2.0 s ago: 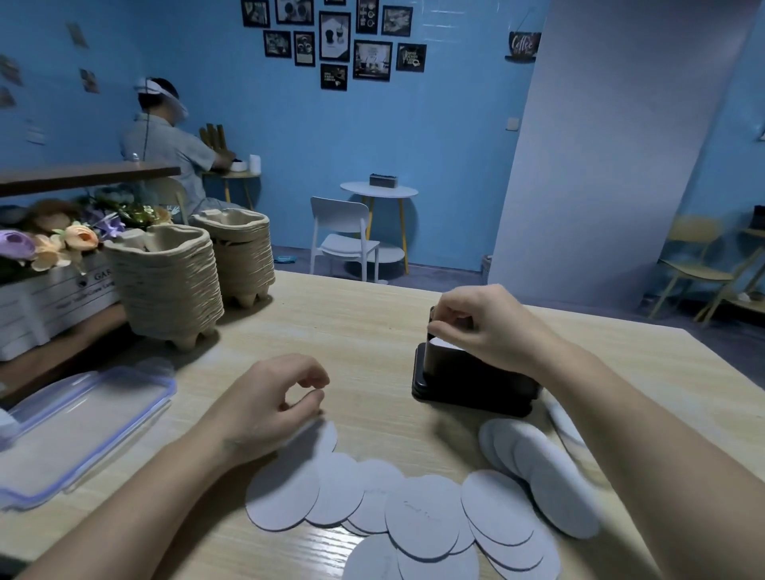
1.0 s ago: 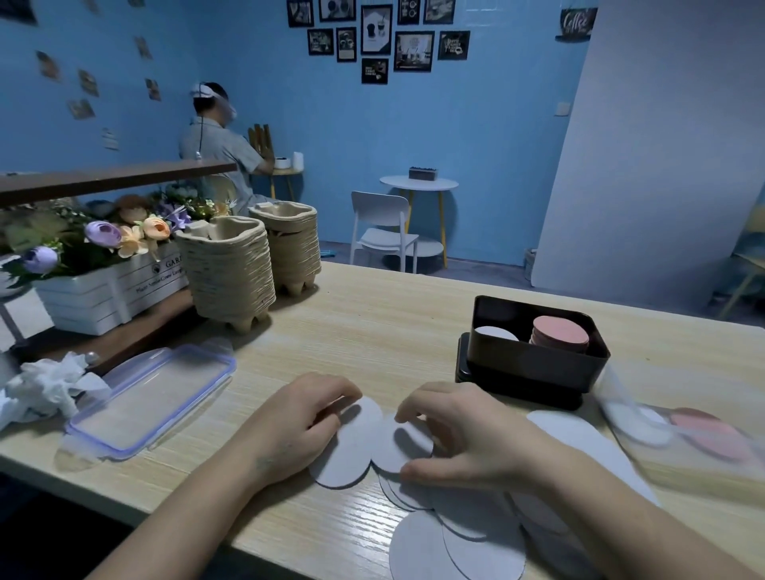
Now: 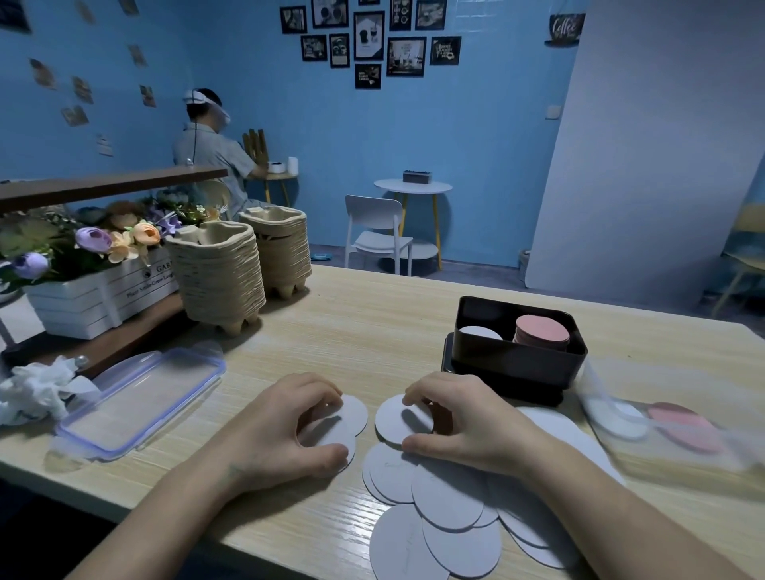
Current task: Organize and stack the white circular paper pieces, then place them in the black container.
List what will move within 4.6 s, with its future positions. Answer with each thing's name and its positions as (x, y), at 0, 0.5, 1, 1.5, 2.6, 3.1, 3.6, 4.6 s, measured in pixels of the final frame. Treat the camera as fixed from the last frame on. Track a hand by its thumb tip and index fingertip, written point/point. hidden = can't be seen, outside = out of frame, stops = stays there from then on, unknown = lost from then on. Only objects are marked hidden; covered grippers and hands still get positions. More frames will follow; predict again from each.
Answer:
white paper circle: (329, 440) (328, 439) (375, 407) (389, 411) (402, 411) (404, 413) hidden hidden
white paper circle: (348, 413) (348, 413) (348, 413) (348, 413) (342, 416) (355, 400) (397, 405) (404, 416)
left hand: (346, 453)/(340, 414) (335, 470)/(338, 420) (384, 431)/(385, 376) (385, 443)/(387, 389) (342, 440)/(349, 385) (356, 422)/(350, 383) (401, 428)/(392, 389) (399, 442)/(391, 405)
right hand: (402, 441)/(405, 407) (401, 444)/(403, 407) (396, 439)/(393, 372) (393, 431)/(402, 409) (401, 442)/(411, 420) (400, 445)/(409, 408) (395, 437)/(399, 401) (401, 440)/(410, 421)

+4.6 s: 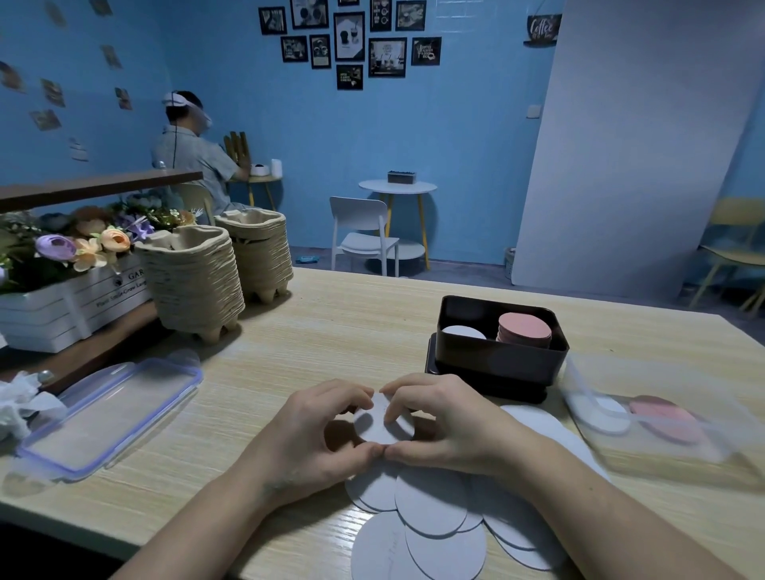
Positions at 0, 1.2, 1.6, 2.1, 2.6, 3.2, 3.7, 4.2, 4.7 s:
white paper circle: (384, 421) (495, 444) hidden hidden hidden hidden hidden hidden hidden
white paper circle: (430, 499) (439, 432) (450, 434) (463, 437) (464, 440) (463, 446) (488, 342) (464, 320) (456, 327)
left hand: (381, 447)/(373, 409) (450, 459)/(445, 409) (465, 465)/(446, 409) (453, 463)/(446, 417) (456, 475)/(445, 424) (459, 474)/(441, 449) (426, 403)/(420, 389) (424, 415)/(414, 409) (420, 415)/(410, 414)
right hand: (383, 445)/(393, 425) (484, 474)/(484, 430) (468, 473)/(479, 447) (469, 468)/(487, 446) (470, 475)/(485, 445) (466, 477)/(474, 454) (492, 364)/(502, 354) (462, 330)/(481, 322) (463, 333)/(469, 330)

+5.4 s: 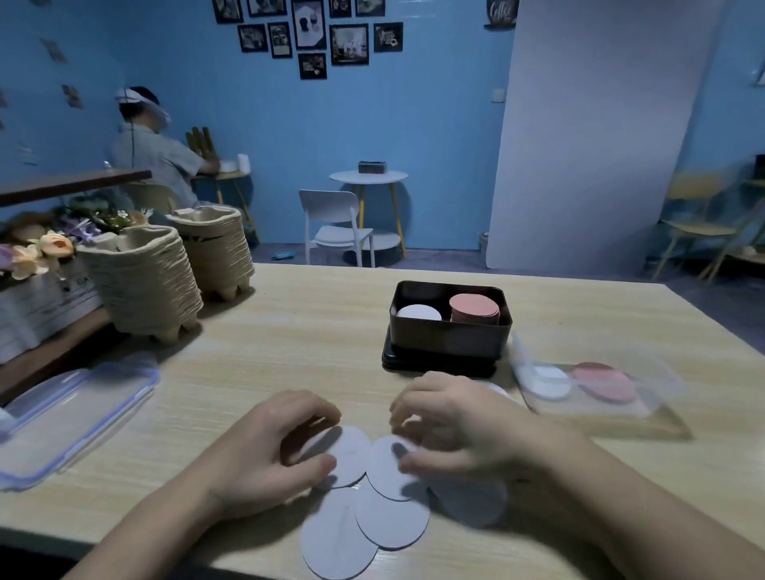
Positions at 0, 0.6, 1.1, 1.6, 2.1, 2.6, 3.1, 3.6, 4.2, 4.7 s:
white paper circle: (396, 468) (389, 459) (400, 439) hidden hidden hidden hidden hidden hidden hidden
white paper circle: (339, 454) (327, 434) (367, 418) (382, 426) (383, 425) (391, 428) (397, 426) (404, 428) hidden hidden
white paper circle: (332, 481) (332, 481) (332, 481) (332, 481) (332, 481) (332, 481) (333, 458) (356, 419) (387, 416) (387, 416)
left hand: (331, 459)/(338, 424) (326, 456)/(327, 414) (369, 438)/(367, 393) (383, 459)/(379, 402) (385, 467)/(370, 415) (366, 445)/(366, 411) (314, 482)/(340, 428) (349, 443)/(350, 398) (382, 443)/(373, 400) (383, 447)/(376, 403)
right hand: (399, 459)/(396, 427) (401, 485)/(386, 433) (392, 454)/(379, 391) (391, 451)/(389, 403) (388, 462)/(387, 404) (394, 459)/(397, 425) (404, 456)/(402, 421) (402, 455)/(394, 410) (395, 444)/(409, 420) (395, 443)/(413, 417)

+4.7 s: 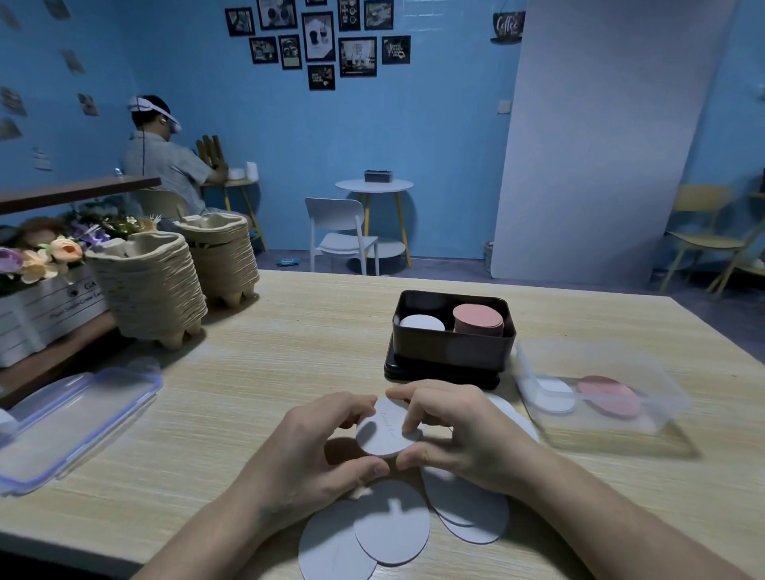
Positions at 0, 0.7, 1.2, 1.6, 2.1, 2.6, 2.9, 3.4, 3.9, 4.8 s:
white paper circle: (388, 427) (395, 445) (421, 433) (421, 434) (425, 426) (427, 429) hidden hidden hidden hidden
white paper circle: (391, 521) (391, 521) (395, 524) (382, 490) (369, 476) (387, 425) (391, 428) (397, 426) (395, 426) (401, 441)
white paper circle: (332, 544) (332, 544) (332, 544) (332, 544) (332, 544) (332, 544) (332, 544) (332, 544) (332, 544) (331, 529)
left hand: (384, 459)/(377, 414) (383, 473)/(381, 427) (398, 544)/(405, 468) (389, 493)/(383, 458) (373, 505)/(374, 450) (395, 454)/(371, 418) (398, 461)/(372, 419) (391, 456)/(377, 410) (393, 459)/(377, 415) (325, 551)/(336, 461)
right hand: (395, 455)/(414, 429) (395, 476)/(404, 441) (422, 461)/(430, 433) (424, 462)/(430, 432) (425, 458)/(432, 425) (411, 459)/(405, 410) (400, 462)/(405, 424) (404, 463)/(410, 424) (400, 459)/(406, 425) (405, 482)/(414, 443)

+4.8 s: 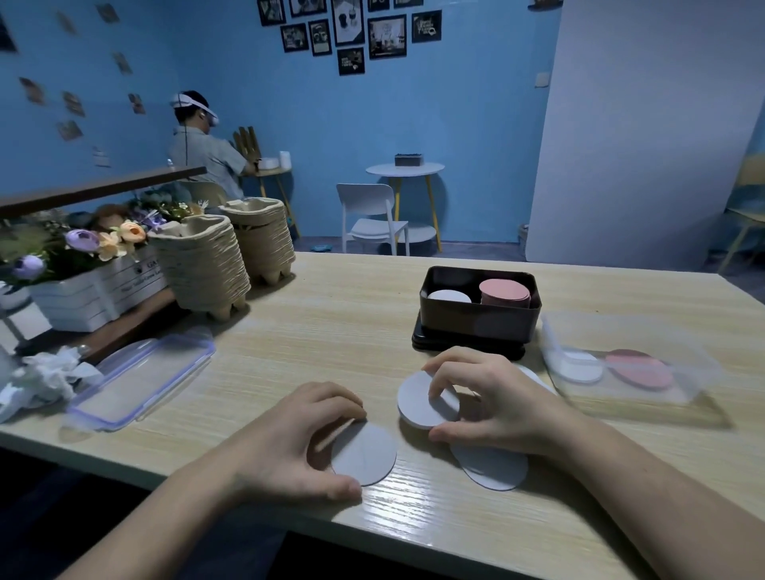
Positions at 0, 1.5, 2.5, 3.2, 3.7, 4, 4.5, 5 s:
white paper circle: (363, 453) (421, 377) (427, 377) (446, 278) (442, 291) (450, 294) stops
white paper circle: (478, 437) (478, 437) (478, 437) (478, 437) (478, 437) (478, 437) (478, 427) (476, 399)
left hand: (358, 487)/(368, 416) (422, 412)/(415, 364) (421, 407)/(413, 374) (401, 361)/(401, 346) (407, 371)/(406, 358) (408, 371)/(405, 366) (440, 383)/(438, 389) (444, 397)/(437, 400)
right hand: (430, 434)/(439, 402) (424, 413)/(433, 382) (433, 407)/(436, 380) (442, 292)/(459, 282) (443, 296)/(460, 294) (460, 302)/(472, 310) (511, 446)/(461, 390) (493, 412)/(478, 380)

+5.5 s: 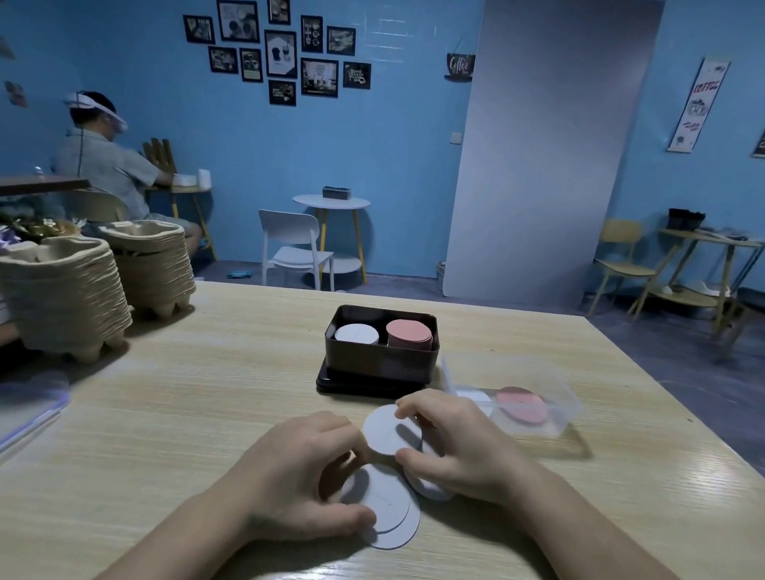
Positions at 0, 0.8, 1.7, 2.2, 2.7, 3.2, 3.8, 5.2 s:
white paper circle: (375, 497) (351, 474) (350, 443) (364, 439) (372, 445) (392, 424) (398, 435) hidden
white paper circle: (397, 532) (397, 532) (397, 532) (397, 532) (397, 532) (383, 509) (351, 448) (372, 446)
left hand: (372, 518)/(362, 465) (344, 510)/(335, 463) (347, 474)/(344, 427) (367, 468)/(350, 425) (368, 477)/(350, 440) (381, 547)/(392, 465) (350, 480)/(342, 436) (366, 476)/(361, 450)
right hand: (399, 450)/(398, 418) (399, 450)/(396, 415) (380, 465)/(377, 417) (375, 457)/(385, 435) (372, 475)/(384, 449) (390, 450)/(398, 425) (388, 465)/(394, 430) (374, 479)/(383, 446)

